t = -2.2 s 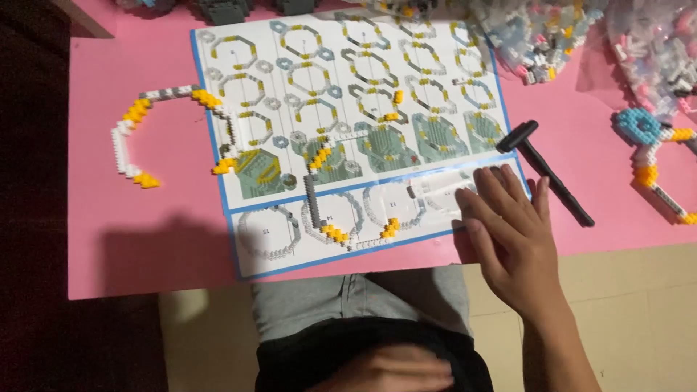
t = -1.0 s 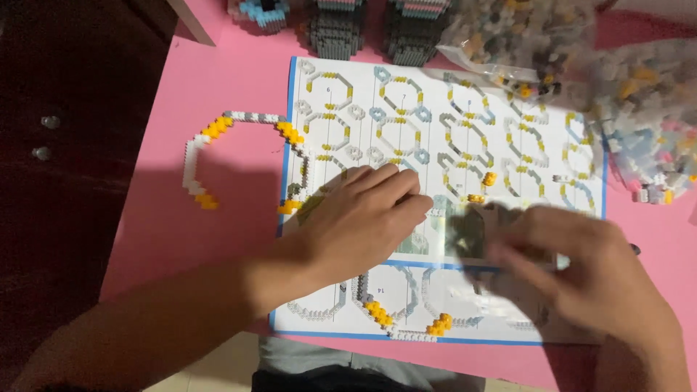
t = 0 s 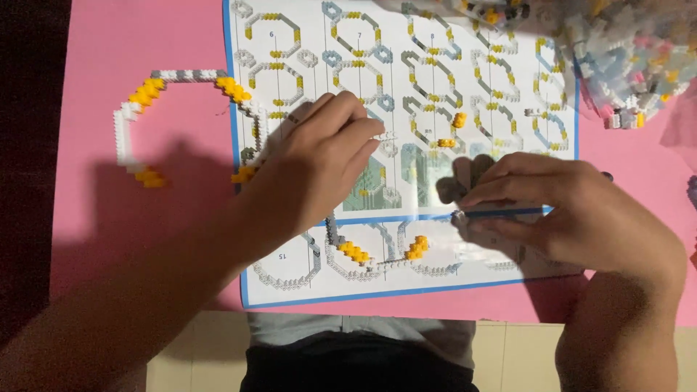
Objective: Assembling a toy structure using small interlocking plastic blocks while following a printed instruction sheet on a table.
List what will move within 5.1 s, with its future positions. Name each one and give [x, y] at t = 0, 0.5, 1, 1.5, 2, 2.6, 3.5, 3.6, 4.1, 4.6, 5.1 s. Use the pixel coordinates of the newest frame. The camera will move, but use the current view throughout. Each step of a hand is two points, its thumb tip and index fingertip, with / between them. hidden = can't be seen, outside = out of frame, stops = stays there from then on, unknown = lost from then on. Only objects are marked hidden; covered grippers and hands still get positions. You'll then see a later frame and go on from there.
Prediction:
small white block: [458, 208] [447, 198] [431, 191] [429, 199] [435, 185] [435, 184] [437, 184] [437, 183] [435, 183] [434, 183] [428, 185]
left hand: [371, 138]/[373, 135] [378, 154]/[381, 157] [384, 159]/[385, 158] [386, 161]/[390, 157] [385, 160]/[382, 162] [387, 165]/[381, 158] [376, 169]/[381, 157] [373, 167]/[379, 160] stops
right hand: [478, 232]/[465, 212] [470, 212]/[455, 204] [443, 202]/[434, 187] [440, 208]/[434, 188] [444, 201]/[436, 186] [448, 203]/[434, 178] [448, 201]/[438, 180] [450, 200]/[437, 181] [448, 198]/[438, 181] [447, 198]/[436, 179] [440, 200]/[433, 180]

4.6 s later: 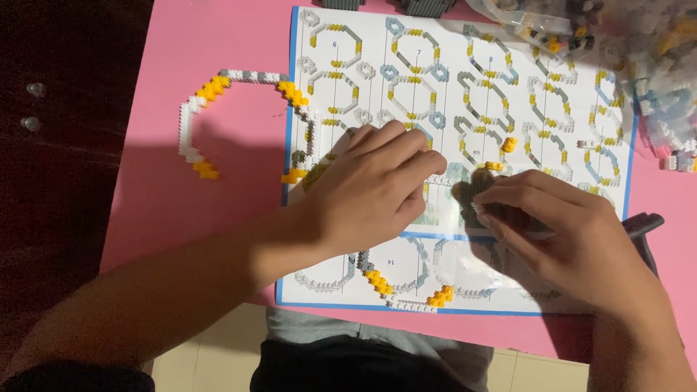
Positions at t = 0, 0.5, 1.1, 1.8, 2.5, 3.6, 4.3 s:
left hand: [413, 182]/[431, 176] [414, 182]/[429, 178] [396, 188]/[424, 179] [397, 160]/[415, 174] [404, 185]/[436, 187] [410, 185]/[441, 186] [423, 179]/[425, 181]
right hand: [491, 223]/[481, 203] [482, 224]/[477, 204] [478, 228]/[475, 203] [475, 227]/[464, 192] [478, 230]/[465, 203] [486, 220]/[474, 201] [494, 219]/[483, 202]

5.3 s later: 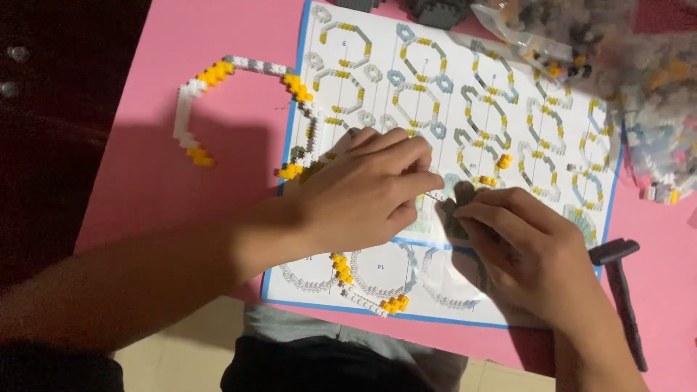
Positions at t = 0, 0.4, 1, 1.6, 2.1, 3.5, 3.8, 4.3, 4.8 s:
C-shaped white, gray and yellow block assembly: [343, 270] [342, 268] [339, 267] [340, 265] [369, 281] [368, 282] [369, 282] [372, 283] [374, 283]
small white block: [456, 212] [455, 213] [463, 212] [463, 213] [456, 203] [444, 192] [445, 191] [445, 189] [453, 193]
left hand: [408, 195]/[421, 197] [408, 183]/[419, 200] [403, 193]/[415, 190] [404, 185]/[404, 201] [418, 188]/[426, 192] [413, 185]/[434, 190] [417, 186]/[440, 185] [426, 191]/[441, 188] [420, 184]/[448, 184]
right hand: [467, 227]/[460, 214] [466, 225]/[459, 216] [474, 224]/[469, 214] [477, 226]/[467, 216] [466, 209]/[463, 206] [456, 203]/[448, 193] [456, 208]/[449, 194] [455, 207]/[447, 192] [574, 167]/[563, 157]

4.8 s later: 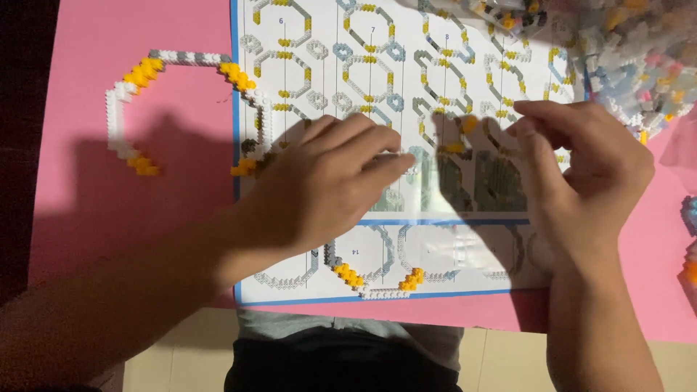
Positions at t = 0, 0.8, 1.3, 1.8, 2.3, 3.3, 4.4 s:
black toy hammer: [592, 240] [592, 240] [592, 240] [592, 240] [603, 243] [447, 191] [526, 160]
small yellow block: [454, 148] [449, 146] [440, 160] [436, 172] [436, 172] hidden [436, 167]
left hand: [377, 161]/[405, 157] [374, 174]/[400, 167] [383, 173]/[408, 167] [386, 176]/[394, 164] [383, 173]/[388, 159] [382, 170]/[387, 154] [385, 176]/[404, 165]
right hand: [532, 120]/[520, 111] [463, 158]/[460, 142] [448, 169]/[443, 157] [457, 183]/[455, 161] [627, 278]/[625, 268] [468, 246]/[470, 219] [443, 181]/[433, 161]

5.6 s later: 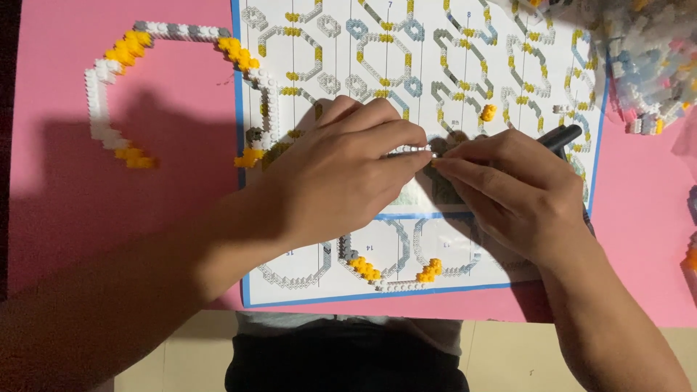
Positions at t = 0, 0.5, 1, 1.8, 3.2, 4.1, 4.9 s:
right hand: [449, 164]/[440, 160] [441, 166]/[434, 159] [441, 169]/[435, 160] [434, 169]/[442, 162] [439, 166]/[432, 154] [445, 166]/[433, 158] [445, 167]/[436, 160]

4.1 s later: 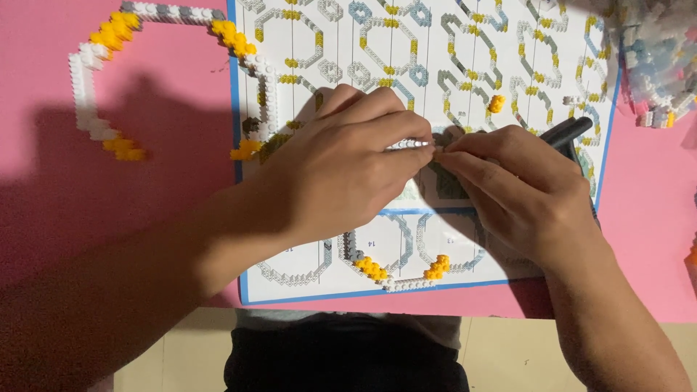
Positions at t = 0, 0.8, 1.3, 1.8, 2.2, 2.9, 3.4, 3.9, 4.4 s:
C-shaped white, gray and yellow block assembly: [365, 264] [365, 264] [365, 264] [367, 264] [370, 260] [373, 261] [376, 259] [402, 216] [399, 199]
small yellow block: [438, 154] [439, 154] [438, 155] [440, 156] [442, 157] [443, 157] [452, 159] [450, 161] [438, 170]
left hand: [408, 155]/[417, 159] [406, 153]/[413, 161] [410, 153]/[417, 159] [412, 152]/[422, 158] [419, 156]/[405, 170] [414, 162]/[414, 162] [418, 160]/[440, 144] [438, 145]/[438, 143] [422, 161]/[426, 141]
right hand: [450, 159]/[438, 151] [451, 160]/[441, 153] [447, 160]/[441, 150] [452, 160]/[440, 152] [453, 157]/[497, 180] [455, 157]/[495, 186] [460, 162]/[477, 169] [464, 165]/[457, 156] [446, 177]/[445, 170]

